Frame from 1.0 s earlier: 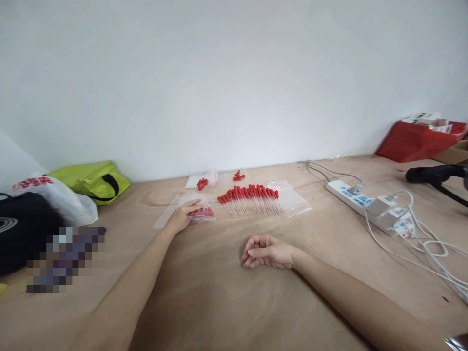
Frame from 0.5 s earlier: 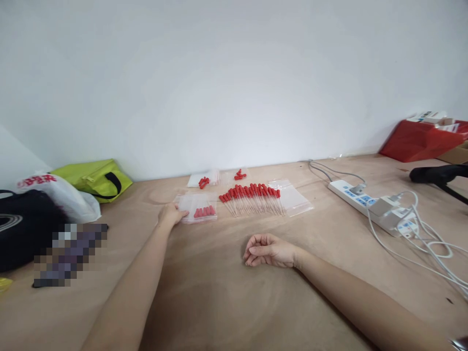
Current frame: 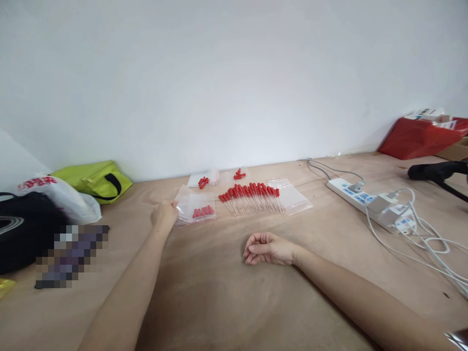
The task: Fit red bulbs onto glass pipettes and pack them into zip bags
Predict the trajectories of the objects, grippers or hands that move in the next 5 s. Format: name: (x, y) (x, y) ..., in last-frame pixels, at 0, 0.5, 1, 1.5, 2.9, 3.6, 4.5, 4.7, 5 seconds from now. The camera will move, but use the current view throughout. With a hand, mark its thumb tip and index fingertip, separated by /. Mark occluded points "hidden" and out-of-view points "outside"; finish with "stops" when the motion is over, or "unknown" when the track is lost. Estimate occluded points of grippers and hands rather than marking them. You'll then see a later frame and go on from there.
clear zip bag: (183, 204) (233, 235) (241, 243) (237, 241) (242, 240) stops
glass pipette with red bulb: hidden hidden hidden hidden (257, 195) (263, 194) (277, 215) (272, 218) (255, 230)
left hand: (175, 202)/(176, 204) (230, 251)/(229, 242) (249, 267)/(253, 241) (249, 263)/(249, 238) (235, 251)/(238, 235) (235, 251)/(238, 236) (232, 254)/(235, 239) (233, 254)/(235, 238) (234, 254)/(237, 234)
right hand: (250, 250)/(250, 249) (248, 248)/(248, 237) (251, 228)/(250, 220) (263, 246)/(256, 241) (258, 194)/(256, 190) (260, 198)/(267, 180) (276, 210)/(284, 203) (272, 212)/(279, 208) (262, 222)/(266, 222)

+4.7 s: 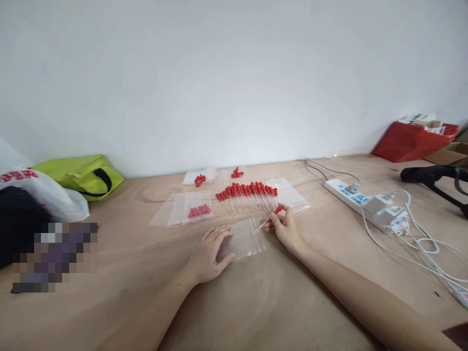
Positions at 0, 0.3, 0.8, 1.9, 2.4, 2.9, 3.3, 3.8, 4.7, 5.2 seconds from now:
glass pipette with red bulb: (271, 217) (253, 230) (249, 235) (249, 239) stops
glass pipette with red bulb: hidden hidden hidden (267, 195) (278, 199) (270, 216) (251, 231) (248, 235) stops
glass pipette with red bulb: hidden hidden hidden hidden hidden hidden hidden (267, 198) (280, 206) (270, 216)
right hand: (271, 212)/(277, 207) (261, 222)/(264, 221) (257, 235)/(259, 230) (266, 192)/(265, 185) (276, 198)/(284, 180) (269, 212)/(274, 205) (259, 226)/(265, 223) (265, 196)/(263, 195) (279, 202)/(287, 187) (270, 211)/(275, 206)

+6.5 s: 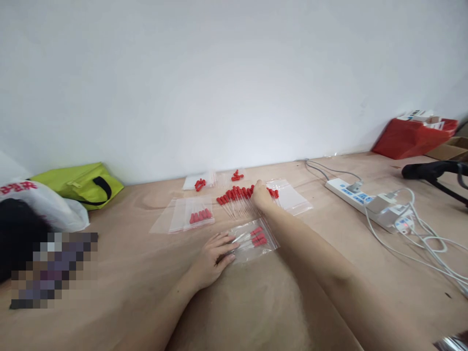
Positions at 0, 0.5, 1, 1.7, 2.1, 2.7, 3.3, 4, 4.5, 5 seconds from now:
clear zip bag: (251, 240) (251, 240) (250, 240) (250, 240) (249, 240) (249, 239) (250, 238) (251, 239) (250, 241) (255, 250)
glass pipette with red bulb: (255, 197) (288, 208) (276, 213) (251, 235) (248, 234) (248, 234) (248, 234) hidden hidden hidden
glass pipette with red bulb: hidden hidden hidden hidden hidden hidden (283, 213) (264, 229) (252, 238) hidden
right hand: (255, 194)/(255, 188) (289, 203)/(294, 191) (277, 211)/(284, 203) (262, 230)/(259, 230) (266, 218)/(264, 218) unknown

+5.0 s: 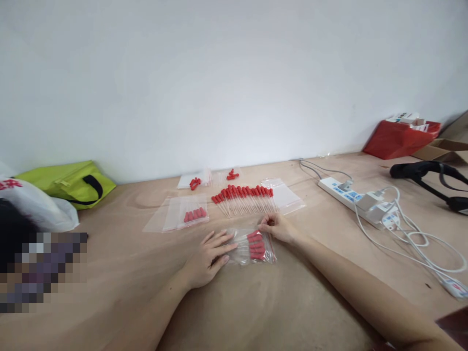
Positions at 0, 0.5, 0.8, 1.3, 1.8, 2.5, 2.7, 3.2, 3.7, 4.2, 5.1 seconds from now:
clear zip bag: (248, 247) (246, 237) (234, 238) (194, 212) stops
clear zip bag: hidden hidden hidden hidden (174, 208) (203, 221) (226, 241) (231, 243) (223, 245) (221, 247) (234, 248)
left hand: (226, 256)/(238, 245) (219, 238)/(217, 234) (233, 240)/(229, 237) (199, 208)/(198, 204) (180, 208)/(174, 204) (191, 217)/(195, 212) (226, 250)/(221, 234) (242, 260)/(245, 237) unknown
right hand: (256, 227)/(263, 227) (261, 216)/(262, 222) (255, 221)/(254, 228) (255, 229)/(258, 228) (255, 231)/(257, 229) (255, 232)/(255, 230) (254, 235)/(254, 233) (257, 231)/(259, 233) (255, 250)/(247, 244) (252, 282)/(236, 255) (246, 214)/(246, 217)

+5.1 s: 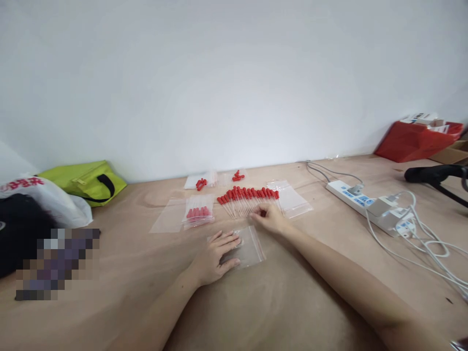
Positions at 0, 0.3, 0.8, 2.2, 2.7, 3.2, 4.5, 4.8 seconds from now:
glass pipette with red bulb: hidden (245, 198) (247, 194) (250, 243) (245, 247) stops
glass pipette with red bulb: hidden hidden hidden hidden (282, 201) (282, 196) (254, 236) (244, 242)
right hand: (252, 215)/(252, 218) (242, 192)/(242, 192) (245, 183)/(246, 183) (259, 239)/(260, 239) (280, 196)/(281, 192) (278, 190)/(280, 191) (254, 236)/(255, 235) (251, 232)/(253, 240)

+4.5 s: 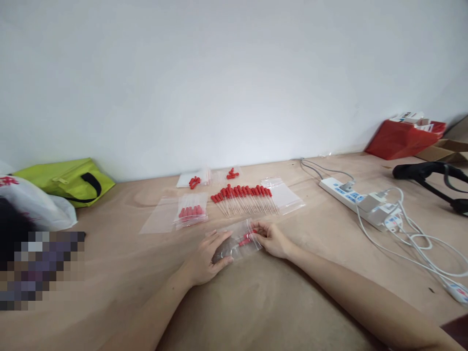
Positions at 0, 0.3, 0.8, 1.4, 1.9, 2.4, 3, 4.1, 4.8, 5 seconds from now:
glass pipette with red bulb: (247, 235) (237, 241) (236, 241) (236, 241) (236, 241) hidden hidden hidden hidden hidden
glass pipette with red bulb: hidden hidden (274, 198) (272, 210) (260, 221) (239, 239) (237, 239) hidden hidden hidden
glass pipette with red bulb: hidden hidden hidden (272, 199) (272, 199) (272, 199) (271, 198) (251, 224) (236, 238) (236, 238)
right hand: (248, 235)/(249, 233) (245, 231)/(246, 239) (272, 197)/(273, 192) (272, 203)/(278, 193) (260, 215)/(265, 213) (245, 230)/(245, 237) (269, 193)/(271, 188) (253, 220)/(261, 216) (264, 203)/(263, 202) (264, 196)/(266, 190)

